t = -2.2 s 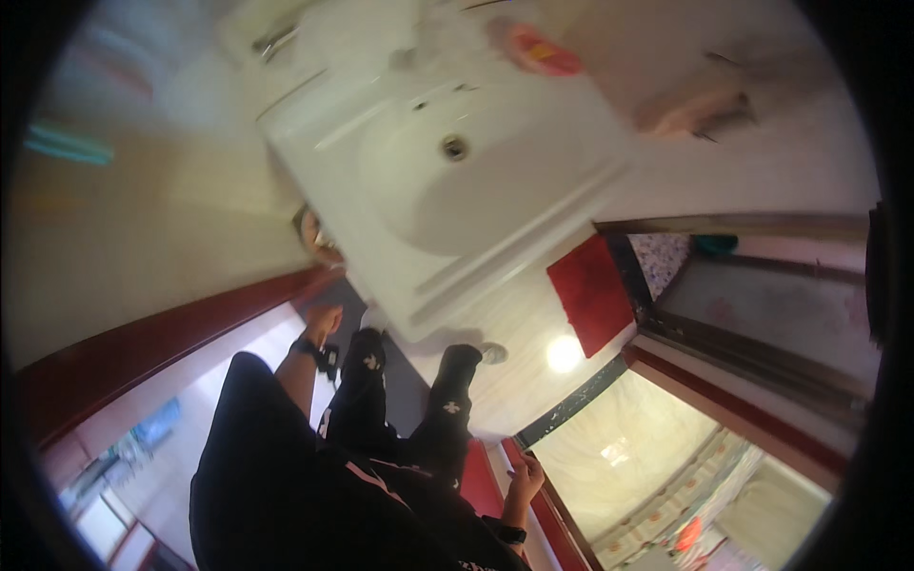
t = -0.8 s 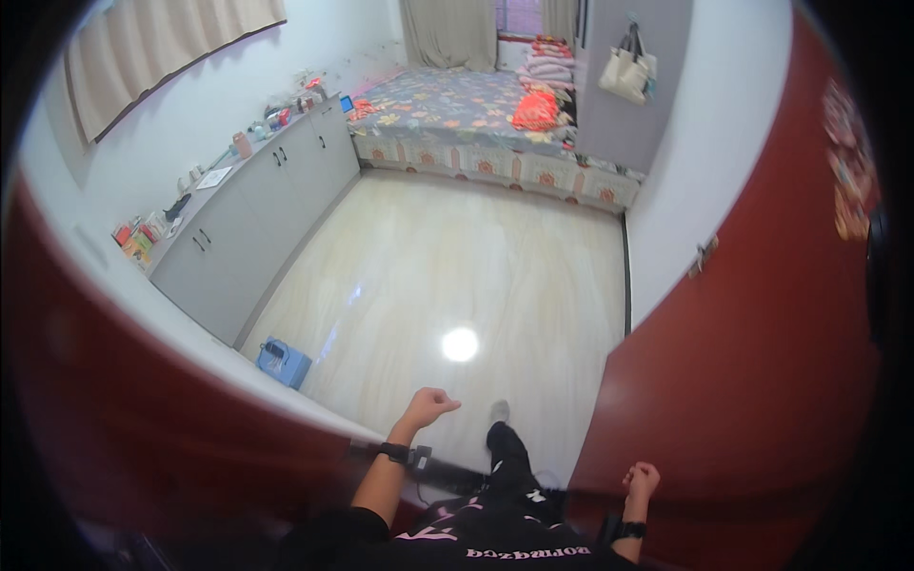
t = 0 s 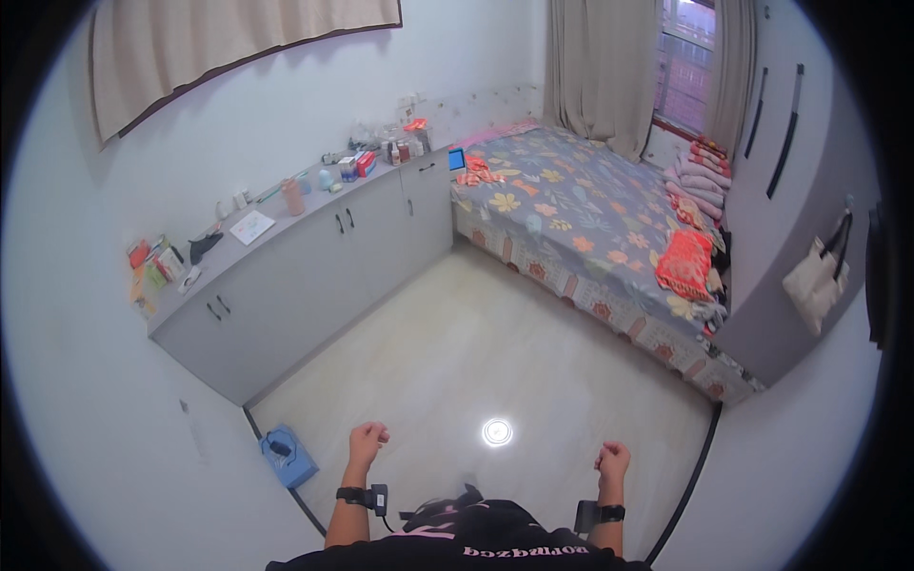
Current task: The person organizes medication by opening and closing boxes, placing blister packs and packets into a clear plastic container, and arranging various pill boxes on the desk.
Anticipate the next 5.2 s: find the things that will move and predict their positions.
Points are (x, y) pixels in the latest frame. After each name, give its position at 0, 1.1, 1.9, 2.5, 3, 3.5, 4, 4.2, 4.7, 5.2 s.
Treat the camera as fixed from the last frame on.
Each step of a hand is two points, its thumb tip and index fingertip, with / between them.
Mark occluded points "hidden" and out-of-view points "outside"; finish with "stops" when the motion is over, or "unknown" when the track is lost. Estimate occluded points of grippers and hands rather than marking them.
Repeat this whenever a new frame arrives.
red and blue medicine pouch: hidden hidden (414, 132) (416, 134) (421, 127) (423, 127) (428, 122) stops
left hand: (380, 423)/(385, 430) (391, 161)/(385, 157) (421, 149)/(412, 139) (421, 147)/(410, 140) (396, 129)/(386, 132) (411, 130)/(406, 126) (425, 121)/(420, 118) (427, 119)/(421, 116) (427, 122)/(424, 118) (423, 128)/(421, 128)
right hand: (600, 449)/(602, 442) (472, 185)/(474, 183) (422, 139)/(413, 129) (423, 138)/(416, 131) (429, 129)/(422, 124) (429, 122)/(421, 124) (434, 118)/(428, 129) (436, 119)/(429, 125) (437, 119)/(430, 123) (435, 127)/(432, 126)

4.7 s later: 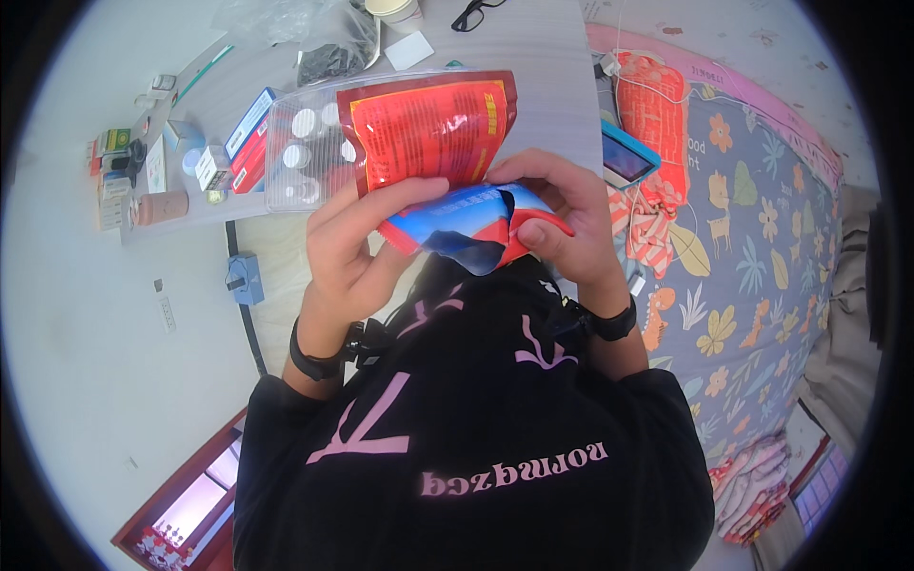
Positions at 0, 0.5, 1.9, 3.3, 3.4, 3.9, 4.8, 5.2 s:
red medicine packet: (428, 134) (417, 165) (411, 194) (251, 199) (248, 204) (219, 123) (238, 110) (246, 113)
red and blue medicine pouch: (471, 227) (472, 211) (446, 249) (250, 144) (247, 149) (243, 62) (288, 60) (294, 59)
clear plastic container lid: (336, 140) (336, 140) (336, 140) (356, 147) (347, 147) (323, 50) (326, 38) (350, 39)
blue blister pack: hidden hidden (484, 258) (498, 210) (502, 218) (509, 88) (499, 188) (484, 183)
left hand: (423, 230)/(433, 180) (406, 219)/(404, 199) (410, 247)/(435, 221) (218, 176)/(229, 158) (213, 180)/(225, 160) (188, 100)/(205, 86) (208, 74)/(224, 62) (215, 74)/(230, 65)
right hand: (511, 231)/(498, 176) (488, 222)/(485, 205) (463, 274)/(484, 256) (448, 218)/(467, 165) (447, 212)/(475, 162) (527, 31)/(535, 6) (506, 176)/(502, 152) (480, 177)/(484, 151)

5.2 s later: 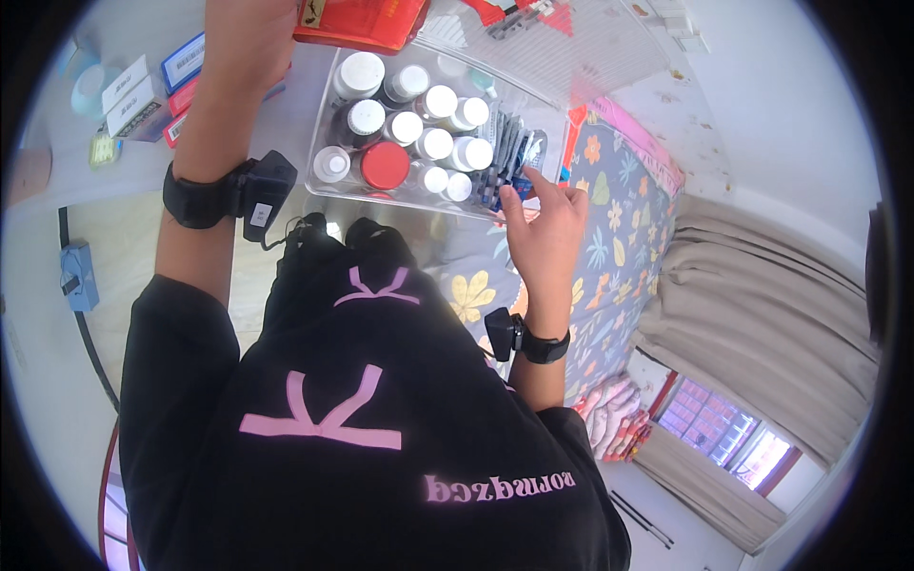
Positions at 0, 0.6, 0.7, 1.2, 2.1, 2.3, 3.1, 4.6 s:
red medicine packet: (360, 20) (351, 28) (355, 31) (452, 98) (228, 141) (240, 134) (270, 162) (250, 219)
red and blue medicine pouch: (478, 7) outside outside (485, 174) (550, 142) (533, 112) (558, 67) (548, 67)
clear plastic container lid: (550, 46) (541, 10) stops
left hand: outside outside outside (436, 156)/(426, 128) (220, 158)/(221, 140) (227, 150)/(222, 129) (275, 190)/(215, 146) (257, 251)/(194, 226)
right hand: (522, 190)/(532, 170) (532, 196)/(537, 186) (534, 197)/(544, 176) (483, 194)/(516, 146) (543, 154)/(549, 144) (525, 126)/(534, 113) (542, 86)/(563, 80) outside

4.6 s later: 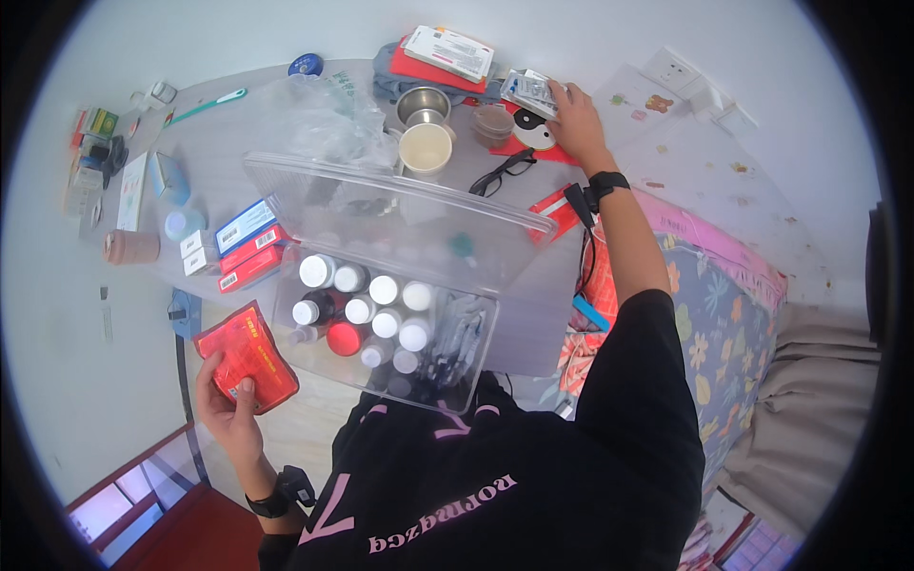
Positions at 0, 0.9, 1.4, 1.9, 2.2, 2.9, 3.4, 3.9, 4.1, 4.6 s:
red medicine packet: (247, 358) (251, 363) (258, 357) (251, 381) (253, 382) (333, 292) (257, 324) (247, 341) (243, 352) (239, 375)
silver blister pack of blue capsules: (533, 90) (572, 76) (557, 68) (530, 87) (552, 83) (385, 410) (287, 410) (226, 464) (212, 434) (237, 441)
white and orange medicine box: (526, 96) (526, 96) (526, 96) (524, 94) (543, 91) (341, 382) (255, 389) (253, 405) (248, 410) (249, 433)
left hand: (245, 378)/(217, 353) (251, 382)/(221, 358) (257, 377)/(223, 348) (252, 398)/(214, 373) (249, 404)/(231, 384) (367, 445)/(336, 342) (302, 429)/(267, 355) (280, 430)/(253, 366) (274, 444)/(260, 383) (264, 468)/(268, 404)
right hand: (549, 125)/(550, 85) (566, 81)/(562, 85) (558, 85)/(559, 61) (536, 105)/(543, 69) (553, 111)/(577, 69) (373, 406)/(392, 360) (326, 416)/(308, 392) (252, 465)/(257, 430) (226, 425)/(227, 409) (257, 421)/(253, 415)

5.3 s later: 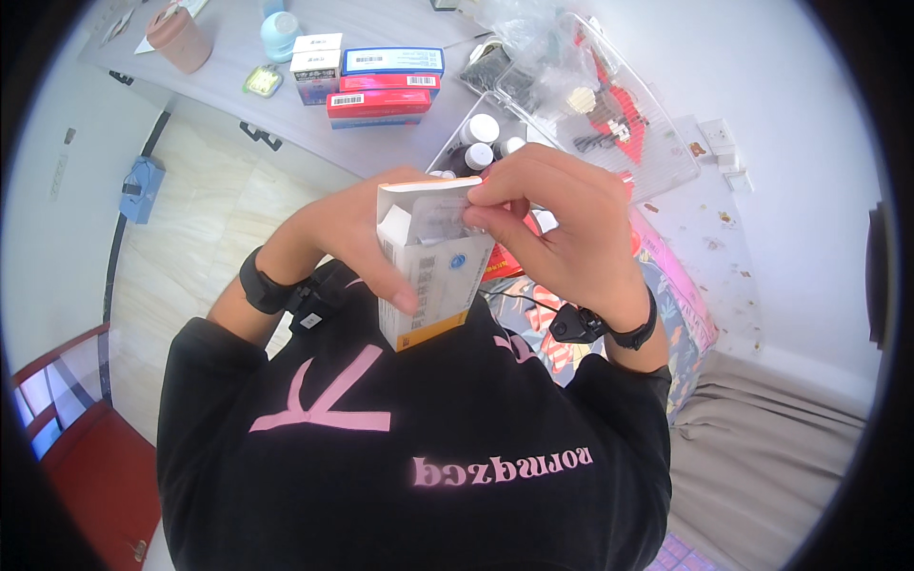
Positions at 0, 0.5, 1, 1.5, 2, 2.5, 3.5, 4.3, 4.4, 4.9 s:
red medicine packet: (504, 257) (487, 254) (361, 252) (386, 202) (351, 239) (354, 246) (350, 252) (354, 255) (356, 248) (378, 251)
silver blister pack of blue capsules: (446, 220) (453, 194) (428, 182) (439, 187) (424, 187) (432, 206) (420, 220) (425, 220) (435, 220) (477, 224)
white and orange medicine box: (433, 271) (428, 260) (417, 255) (419, 257) (417, 263) (422, 272) (410, 282) (417, 284) (421, 282) (443, 273)
left hand: (400, 324)/(476, 233) (434, 221)/(450, 214) (426, 214)/(439, 216) (406, 203)/(427, 192) (359, 191)/(390, 176) (358, 210)/(404, 178) (401, 177)/(407, 186) (416, 173)/(425, 201) (415, 192)/(424, 207) (429, 288)/(435, 253)
right hand: (482, 215)/(492, 203) (457, 208)/(487, 190) (438, 186)/(461, 163) (463, 202)/(469, 175) (468, 191)/(460, 170) (483, 231)/(455, 175) (474, 243)/(450, 197) (457, 219)/(440, 189) (466, 217)/(446, 189) (518, 231)/(498, 207)

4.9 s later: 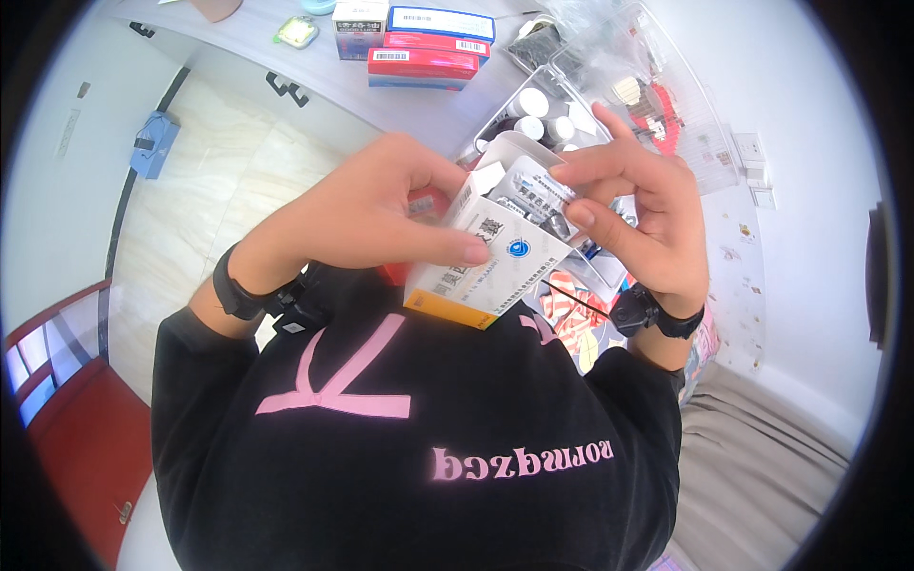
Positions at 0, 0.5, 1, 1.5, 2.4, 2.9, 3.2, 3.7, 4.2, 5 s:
red medicine packet: (421, 214) (414, 217) (401, 215) (395, 231) (414, 129) (457, 134) (477, 136) (476, 144) (422, 155) (307, 105)
silver blister pack of blue capsules: (537, 196) (506, 221) (481, 193) (499, 189) hidden hidden hidden hidden hidden hidden
white and orange medicine box: (488, 246) (481, 243) (470, 242) (472, 236) (453, 235) (440, 228) (457, 229) (458, 248) (475, 239) outside
left hand: (476, 259)/(481, 223) (467, 276)/(462, 234) (468, 257)/(465, 221) (467, 185)/(468, 198) (405, 161)/(414, 149) (419, 148)/(416, 154) (441, 152)/(439, 155) (439, 185)/(450, 178) (399, 141)/(412, 119) (303, 107)/(290, 79)
right hand: (579, 210)/(563, 181) (548, 246)/(544, 222) (512, 227)/(515, 208) (515, 216)/(531, 178) (525, 223)/(489, 153) (479, 235)/(490, 200) (506, 207)/(513, 194) (509, 215)/(511, 196) (501, 246)/(511, 183) (489, 11)/outside

